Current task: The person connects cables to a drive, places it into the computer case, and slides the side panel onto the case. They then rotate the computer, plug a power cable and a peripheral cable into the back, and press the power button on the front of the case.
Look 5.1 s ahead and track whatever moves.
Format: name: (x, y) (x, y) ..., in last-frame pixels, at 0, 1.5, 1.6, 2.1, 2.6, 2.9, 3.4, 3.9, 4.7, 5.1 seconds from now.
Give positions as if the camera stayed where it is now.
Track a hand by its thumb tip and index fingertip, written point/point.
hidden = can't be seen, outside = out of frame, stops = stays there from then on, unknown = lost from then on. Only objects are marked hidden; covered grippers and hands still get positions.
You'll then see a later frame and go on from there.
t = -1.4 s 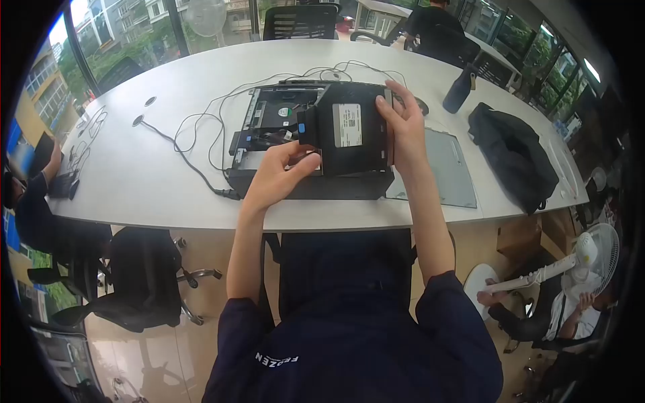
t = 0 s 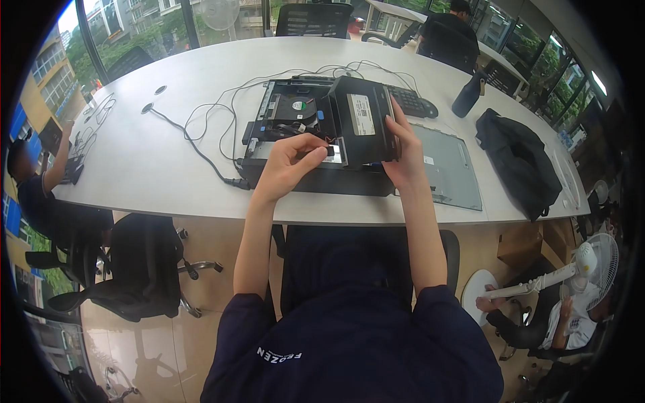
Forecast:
black Dell optical drive: (361, 121) (359, 124) (359, 123) (358, 123) (362, 121) (359, 125) (358, 124) (359, 124) (398, 147) (410, 155)
black drive data cable: (324, 152) (318, 157) (318, 156) (319, 156) (323, 154) (323, 155) (323, 157) (327, 156) (355, 166) (376, 159)
multicolored drive power cable: hidden hidden hidden hidden hidden hidden hidden hidden (331, 137) (349, 136)
left hand: (324, 149)/(327, 149) (326, 154)/(314, 166) (325, 154)/(313, 165) (326, 154)/(314, 165) (329, 151)/(322, 164) unknown
right hand: (389, 117)/(387, 96) (387, 119)/(390, 96) (387, 120)/(391, 96) (387, 119)/(388, 96) (391, 118)/(394, 96) (388, 119)/(389, 98) (386, 118)/(387, 99) (387, 118)/(388, 100) (411, 154)/(437, 125) (426, 162)/(445, 148)

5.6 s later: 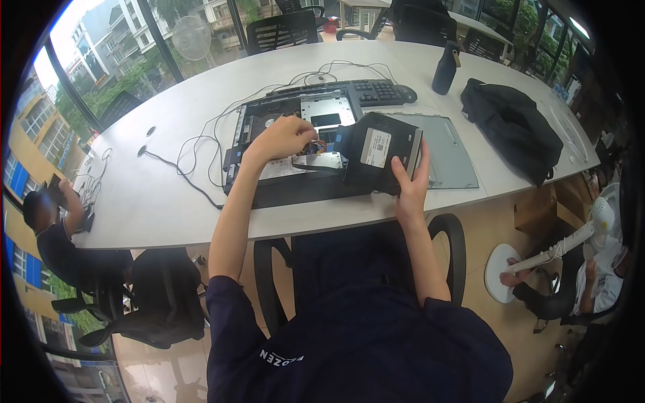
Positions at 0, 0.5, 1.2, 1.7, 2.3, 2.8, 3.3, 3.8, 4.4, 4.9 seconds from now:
black Dell optical drive: (380, 150) (381, 151) (379, 148) (370, 131) (357, 123) stops
left hand: (312, 141)/(313, 142) (302, 136)/(304, 133) (327, 144)/(326, 130) (319, 152)/(321, 139) (319, 145)/(318, 141) (323, 155)/(310, 141) (325, 157)/(309, 130) (324, 157)/(307, 128) (131, 377)/(110, 327) unknown

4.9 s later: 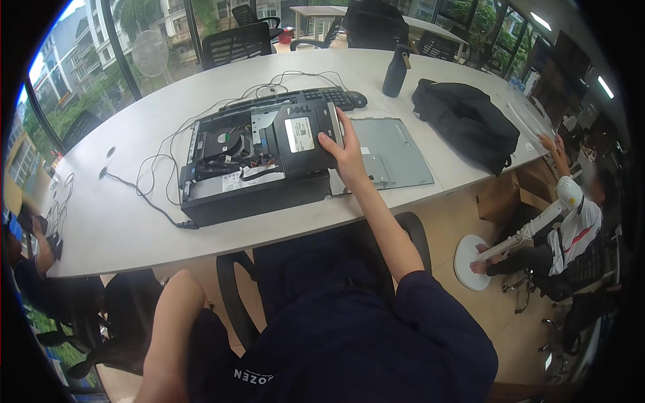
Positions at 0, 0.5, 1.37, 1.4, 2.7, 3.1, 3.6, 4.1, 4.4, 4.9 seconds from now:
black Dell optical drive: (304, 136) (304, 136) (305, 135) (304, 136) (274, 114) (270, 121) (276, 120) stops
right hand: (320, 133)/(333, 108) (319, 135)/(332, 110) (321, 135)/(332, 110) (321, 135)/(332, 110) (289, 113)/(304, 97) (287, 120)/(294, 109) (284, 117)/(298, 104) (287, 118)/(292, 106) (302, 104)/(295, 106) (302, 102)/(289, 111)

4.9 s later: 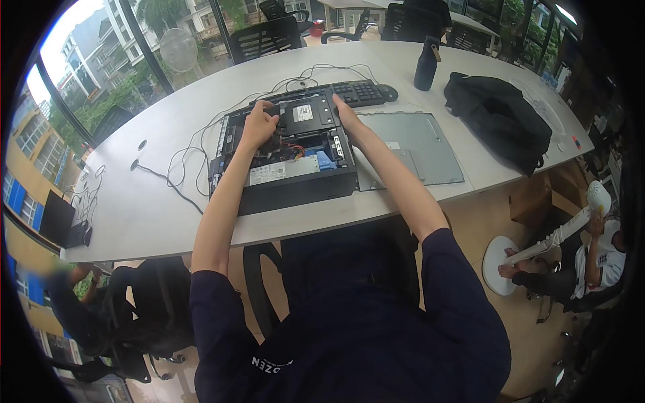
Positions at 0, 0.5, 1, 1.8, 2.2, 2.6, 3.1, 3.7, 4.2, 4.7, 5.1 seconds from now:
computer side panel: (407, 148) (407, 148) (407, 148) (407, 148) (407, 148) (407, 148) (398, 148) (402, 147) (413, 157) (437, 161) (443, 147)
left hand: (276, 118)/(270, 105) (276, 117)/(272, 111) (278, 117)/(277, 111) (205, 162)/(208, 165) (206, 170)/(221, 185) (203, 173)/(218, 187) (204, 173)/(220, 189) (204, 173)/(210, 176) (280, 197)/(253, 162) (264, 192)/(237, 169) (306, 198)/(300, 161)
right hand: (331, 96)/(318, 105) (344, 92)/(326, 96) (341, 127)/(333, 109) (328, 141)/(332, 129) (335, 148)/(336, 134) (448, 163)/(459, 151) (437, 167)/(449, 150) (468, 156)/(465, 149) (469, 164)/(465, 155) (495, 170)/(490, 156) (521, 180)/(516, 153)

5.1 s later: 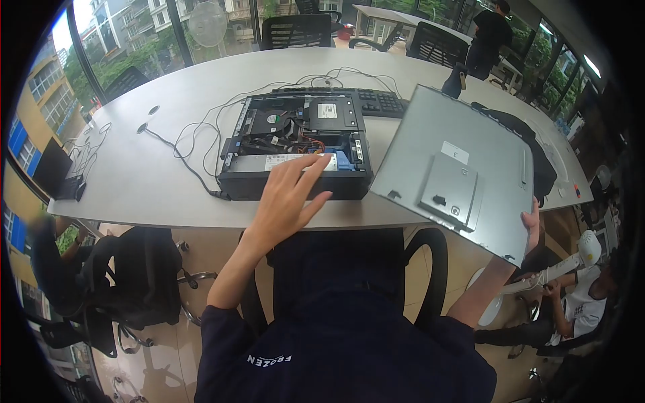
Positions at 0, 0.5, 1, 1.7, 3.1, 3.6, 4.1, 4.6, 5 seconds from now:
computer side panel: (461, 170) (337, 197) (294, 104) (295, 97) (292, 101) (293, 101) (291, 99) (295, 104) (295, 104)
left hand: (322, 194)/(326, 156) (260, 176)/(243, 175) (223, 137)/(198, 115) (224, 105)/(219, 96) (229, 98)/(229, 97) (227, 96)/(216, 93) (276, 37)/(251, 19) (282, 41)/(254, 30) (282, 41)/(253, 28)
right hand: (525, 215)/(523, 189) (444, 181)/(416, 153) (436, 118)/(413, 110) (384, 63)/(371, 60) (362, 56)/(351, 53) (366, 56)/(353, 55) (362, 53)/(353, 53) (309, 35)/(325, 26) (308, 33)/(328, 26)

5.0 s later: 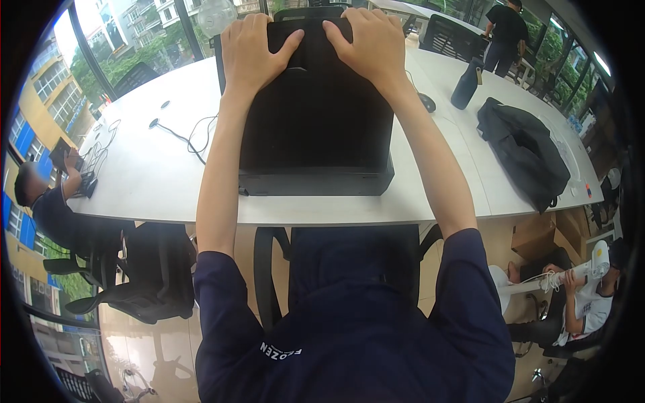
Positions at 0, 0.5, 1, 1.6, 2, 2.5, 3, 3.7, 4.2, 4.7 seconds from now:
computer side panel: (313, 99) (314, 100) (316, 105) (321, 115) (322, 125) (318, 133) stops
left hand: (300, 35)/(269, 22) (301, 37)/(273, 26) (305, 43)/(280, 36) (308, 56)/(284, 52) (309, 71)/(288, 67) (307, 84)/(289, 81) (302, 85)/(292, 83) (286, 93)/(281, 84) (290, 84)/(284, 89) (302, 86)/(290, 92)
right hand: (327, 27)/(347, 20) (327, 30)/(344, 25) (327, 39)/(343, 36) (328, 51)/(343, 54) (328, 65)/(339, 63) (328, 80)/(338, 81) (331, 85)/(338, 79) (333, 89)/(345, 85) (337, 83)/(345, 86) (336, 82)/(342, 89)

